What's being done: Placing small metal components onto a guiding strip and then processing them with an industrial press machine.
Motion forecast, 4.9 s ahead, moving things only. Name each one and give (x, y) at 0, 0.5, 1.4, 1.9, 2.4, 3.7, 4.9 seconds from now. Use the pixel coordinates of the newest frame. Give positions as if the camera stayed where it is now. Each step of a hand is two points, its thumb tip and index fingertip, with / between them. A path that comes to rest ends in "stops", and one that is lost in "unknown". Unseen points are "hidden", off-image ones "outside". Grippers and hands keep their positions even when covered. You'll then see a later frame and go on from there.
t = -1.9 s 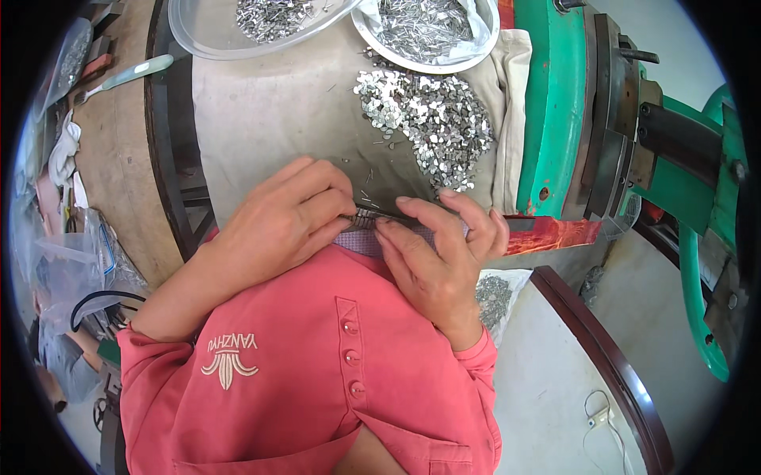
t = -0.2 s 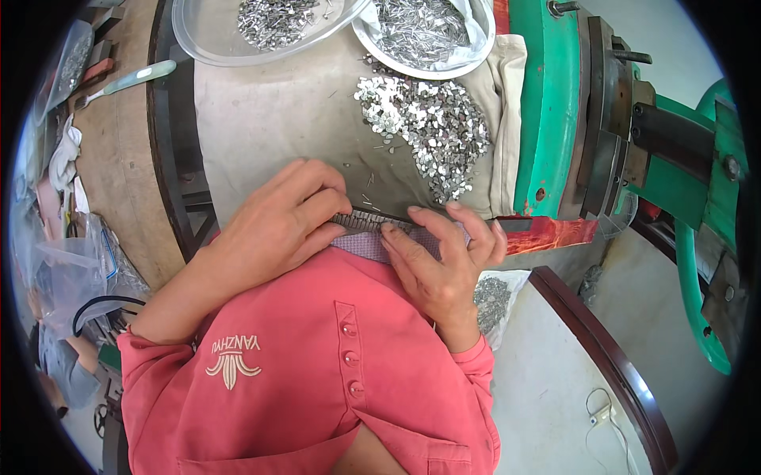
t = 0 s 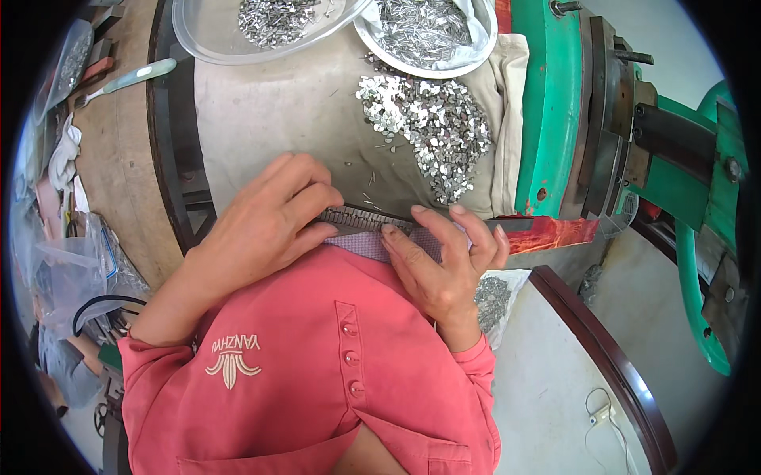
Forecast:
left hand: (322, 235)/(329, 205) (313, 222)/(321, 197) (307, 237)/(310, 213) (333, 184)/(335, 165) (357, 170)/(350, 163) (366, 136)/(368, 127) (312, 243)/(318, 217)
right hand: (394, 240)/(391, 239) (405, 232)/(414, 219) (387, 219)/(390, 208) (377, 207)/(379, 200) (395, 190)/(396, 177) (436, 178)/(444, 171) (428, 224)/(432, 216)

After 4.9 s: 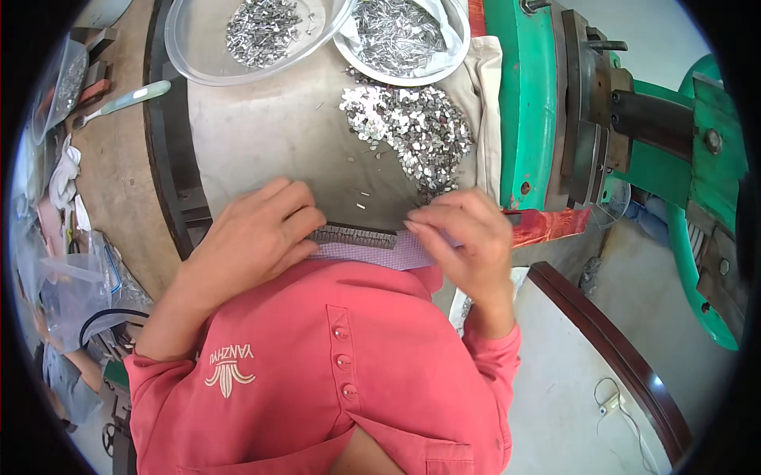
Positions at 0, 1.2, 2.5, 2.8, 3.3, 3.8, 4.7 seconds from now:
small bunch of metal pins: hidden hidden hidden hidden (416, 36) (440, 14) (444, 31)
left hand: (308, 249)/(311, 224) (311, 189)/(307, 177) (345, 150)/(340, 143) (347, 150)/(345, 142) (358, 76)/(364, 55) (420, 25)/(429, 5) (430, 16)/(427, 12)
right hand: (417, 224)/(419, 215) (369, 202)/(375, 197) (436, 64)/(432, 57) (431, 55)/(430, 49) (424, 46)/(431, 42) (450, 12)/(439, 12) (454, 17)/(435, 12)

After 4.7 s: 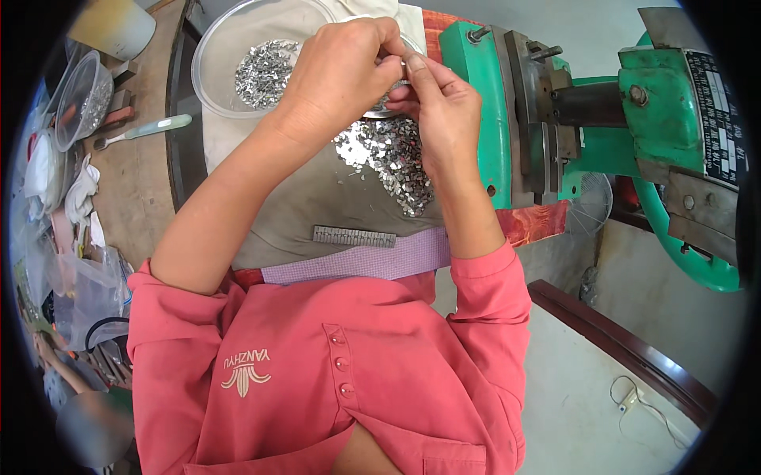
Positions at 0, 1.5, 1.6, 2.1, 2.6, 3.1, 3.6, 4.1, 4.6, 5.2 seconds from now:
metal link strip: (354, 236) (377, 238) (388, 239) (386, 239) (351, 232) (345, 231) (340, 230) (321, 215) stops
small bunch of metal pins: (403, 68) (391, 193) hidden hidden hidden hidden (364, 193) hidden hidden hidden
left hand: (390, 57)/(388, 54) (360, 245)/(359, 234) (374, 249)/(373, 239) (376, 252)/(375, 237) (324, 247)/(326, 226) (313, 245)/(315, 225) (301, 243)/(305, 221) (299, 231)/(286, 211) stops
right hand: (410, 55)/(395, 53) (403, 194)/(401, 189) (417, 194)/(418, 189) (383, 200)/(388, 193) (367, 203)/(372, 196) (358, 198)/(362, 191) (366, 192)/(370, 184) (319, 203)/(325, 198) (310, 203)/(317, 196) (317, 207)/(322, 199)

